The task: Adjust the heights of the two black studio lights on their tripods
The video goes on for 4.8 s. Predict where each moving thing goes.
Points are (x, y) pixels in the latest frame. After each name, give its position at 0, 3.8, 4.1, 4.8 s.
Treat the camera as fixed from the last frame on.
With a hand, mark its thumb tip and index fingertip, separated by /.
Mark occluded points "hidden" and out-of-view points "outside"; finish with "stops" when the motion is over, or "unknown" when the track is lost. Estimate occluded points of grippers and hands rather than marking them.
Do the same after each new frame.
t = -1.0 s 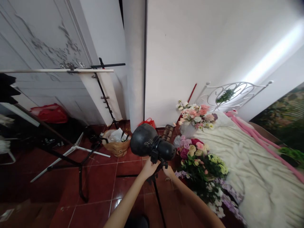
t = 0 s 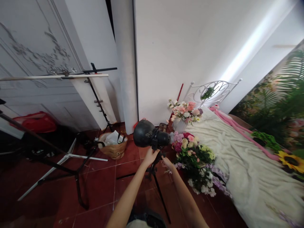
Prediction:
left hand: (159, 149)/(160, 149) (160, 150)/(160, 146) (160, 150)/(160, 147) (147, 159)/(147, 155)

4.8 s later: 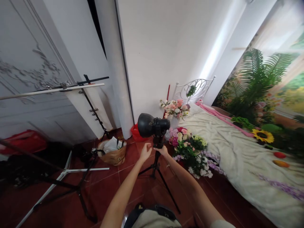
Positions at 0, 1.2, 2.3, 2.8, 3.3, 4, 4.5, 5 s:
black dome reflector lamp on tripod: (153, 126) (157, 60) (156, 58) (156, 57) (156, 55) (157, 57) stops
left hand: (152, 148)/(151, 145) (162, 149)/(159, 147) stops
right hand: (155, 148)/(157, 147) (158, 119)/(163, 120) (164, 151)/(161, 147) (163, 148)/(161, 146) (164, 147)/(163, 148) (165, 148)/(161, 147) (163, 147)/(162, 150) unknown

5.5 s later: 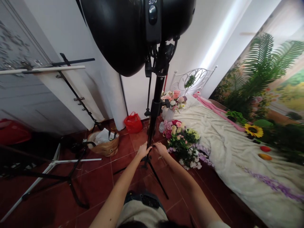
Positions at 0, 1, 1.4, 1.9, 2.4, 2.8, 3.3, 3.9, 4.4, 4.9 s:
black dome reflector lamp on tripod: (142, 24) (140, 26) (141, 26) (142, 29) (140, 29) (136, 26) outside outside outside outside
left hand: (152, 147)/(150, 144) (153, 149)/(151, 145) (154, 129)/(156, 121) (165, 78)/(164, 82) (166, 75)/(166, 82) (166, 72)/(166, 80) (176, 17)/(171, 36) outside/(173, 23) (174, 5)/(171, 26) (174, 24)/(172, 39)
right hand: (155, 148)/(153, 145) (153, 133)/(154, 134) (166, 92)/(165, 104) (165, 92)/(165, 104) (166, 94)/(169, 106) (165, 99)/(170, 107) (165, 103)/(170, 105) (164, 100)/(170, 105) (166, 101)/(165, 107) (163, 97)/(167, 106)

